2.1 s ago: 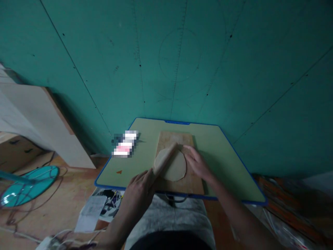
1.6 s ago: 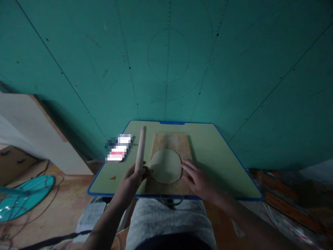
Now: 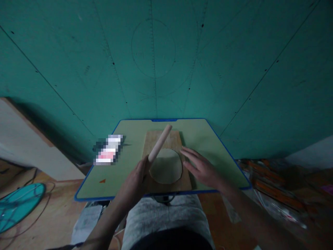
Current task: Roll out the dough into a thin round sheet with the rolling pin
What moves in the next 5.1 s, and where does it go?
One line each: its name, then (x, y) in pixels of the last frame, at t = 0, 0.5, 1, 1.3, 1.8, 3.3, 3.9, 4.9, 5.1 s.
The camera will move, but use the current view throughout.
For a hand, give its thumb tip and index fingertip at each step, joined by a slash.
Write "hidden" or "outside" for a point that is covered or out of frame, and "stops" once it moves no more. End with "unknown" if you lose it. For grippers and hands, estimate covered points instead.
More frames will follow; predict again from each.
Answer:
wooden rolling pin: (158, 147) (167, 160) (183, 163) (171, 162) (180, 164) (173, 169) (165, 175) (186, 160) (180, 158)
left hand: (148, 173)/(151, 158) (161, 183)/(170, 161) (181, 195)/(191, 171) (164, 181)/(171, 164) (182, 193)/(186, 171) (184, 208)/(191, 199) (142, 188)/(141, 172) (198, 201)/(205, 194) (187, 194)/(194, 183)
right hand: (183, 161)/(176, 150) (162, 142)/(161, 142) (186, 155)/(180, 145) (169, 147)/(166, 140) (181, 154)/(177, 144) (166, 155)/(160, 148) (151, 154)/(147, 146) (183, 149)/(176, 136) (176, 147)/(170, 134)

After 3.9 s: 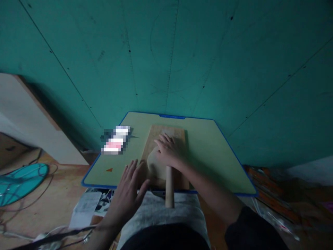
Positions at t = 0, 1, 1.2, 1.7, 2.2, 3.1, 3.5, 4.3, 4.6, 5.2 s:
wooden rolling pin: (170, 172) (193, 159) (187, 157) (175, 155) (175, 154) (175, 156) (178, 163) (177, 167) (185, 161) (178, 166)
left hand: (148, 182)/(147, 165) (203, 202)/(210, 196) (192, 193)/(200, 183) (154, 165)/(169, 158) (164, 144)/(164, 143) (167, 149)/(162, 142) (173, 162)/(165, 146) (171, 158)/(171, 147) (187, 145)/(185, 137) (175, 168)/(171, 152)
right hand: (158, 150)/(154, 141) (189, 148)/(184, 134) (183, 145)/(178, 131) (195, 145)/(192, 146) (192, 148)/(190, 145) (187, 150)/(186, 142) (189, 164)/(190, 153) (184, 181)/(185, 162) (194, 166)/(195, 155) (187, 170)/(189, 158)

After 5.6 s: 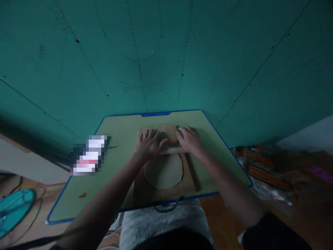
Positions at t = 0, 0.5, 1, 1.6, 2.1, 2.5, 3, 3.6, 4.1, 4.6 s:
wooden rolling pin: (168, 151) (178, 162) (161, 165) (184, 163) (173, 177) (178, 174) (180, 165) (186, 166) (182, 159) (172, 169)
left hand: (165, 142)/(162, 135) (179, 191)/(182, 170) (157, 196)/(169, 181) (210, 211)/(210, 211) (184, 222)/(196, 207) (153, 236)/(164, 238) unknown
right hand: (177, 132)/(177, 130) (184, 147)/(182, 140) (147, 143)/(145, 136) (179, 145)/(172, 138) (151, 157)/(145, 148) (158, 153)/(152, 146) (170, 148)/(164, 140) (175, 142)/(168, 139) (173, 145)/(166, 141) (155, 147)/(152, 145)

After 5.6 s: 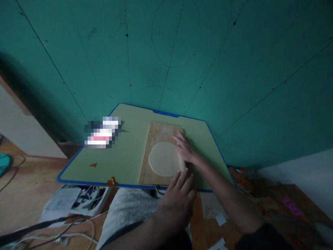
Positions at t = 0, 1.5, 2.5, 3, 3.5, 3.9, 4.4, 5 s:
wooden rolling pin: (182, 161) (171, 161) (158, 167) (145, 162) (144, 159) (142, 149) (125, 133) (132, 135)
left hand: (192, 201)/(194, 190) (186, 188)/(188, 187) (152, 192)/(169, 182) (139, 176)/(148, 162) (139, 171)/(145, 160) (137, 156)/(134, 160) (132, 151)/(128, 154) (134, 155)/(130, 157)
right hand: (175, 145)/(169, 137) (164, 146)/(155, 141) (162, 154)/(156, 143) (144, 146)/(140, 139) (142, 147)/(138, 137) (150, 139)/(144, 130) (144, 156)/(142, 147) (156, 164)/(156, 150)

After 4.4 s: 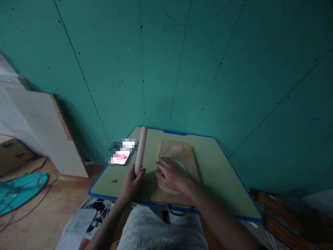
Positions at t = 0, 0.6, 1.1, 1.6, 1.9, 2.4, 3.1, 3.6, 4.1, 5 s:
wooden rolling pin: (140, 152) (146, 154) (171, 179) (173, 172) (173, 163) (172, 175) (172, 176) (187, 189) (178, 190) (174, 189)
flat round dough sheet: (172, 176) (179, 182) stops
left hand: (146, 169)/(142, 172) (148, 172)/(144, 175) (152, 184)/(156, 182) (166, 162)/(164, 155) (167, 151)/(163, 146) (168, 174)/(162, 161) (156, 182)/(162, 176) (176, 230)/(193, 211) (168, 230)/(181, 226) (163, 234)/(178, 225)
right hand: (156, 174)/(154, 165) (168, 183)/(167, 168) (195, 170)/(190, 162) (181, 167)/(182, 160) (182, 154)/(183, 149) (182, 166)/(181, 159) (186, 166)/(181, 160) (188, 170)/(183, 160) (169, 162)/(166, 155) (165, 162)/(159, 156)

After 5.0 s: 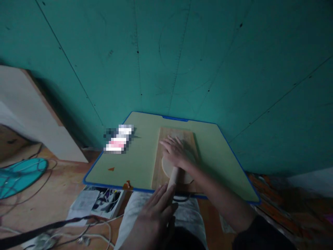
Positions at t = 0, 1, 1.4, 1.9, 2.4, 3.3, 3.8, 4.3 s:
wooden rolling pin: (174, 175) (168, 167) (176, 174) (166, 165) (165, 166) (165, 161) (169, 165) (170, 164)
left hand: (163, 216)/(178, 208) (158, 181)/(163, 167) (173, 190)/(176, 170) (159, 176)/(163, 163) (165, 172)/(162, 159) (166, 170)/(161, 155) (164, 176)/(165, 161) (170, 159)/(168, 150)
right hand: (164, 149)/(159, 143) (165, 152)/(159, 144) (174, 163)/(169, 154) (163, 148)/(158, 141) (163, 151)/(158, 142) (160, 145)/(153, 139) (171, 154)/(165, 147) (180, 167)/(178, 154)

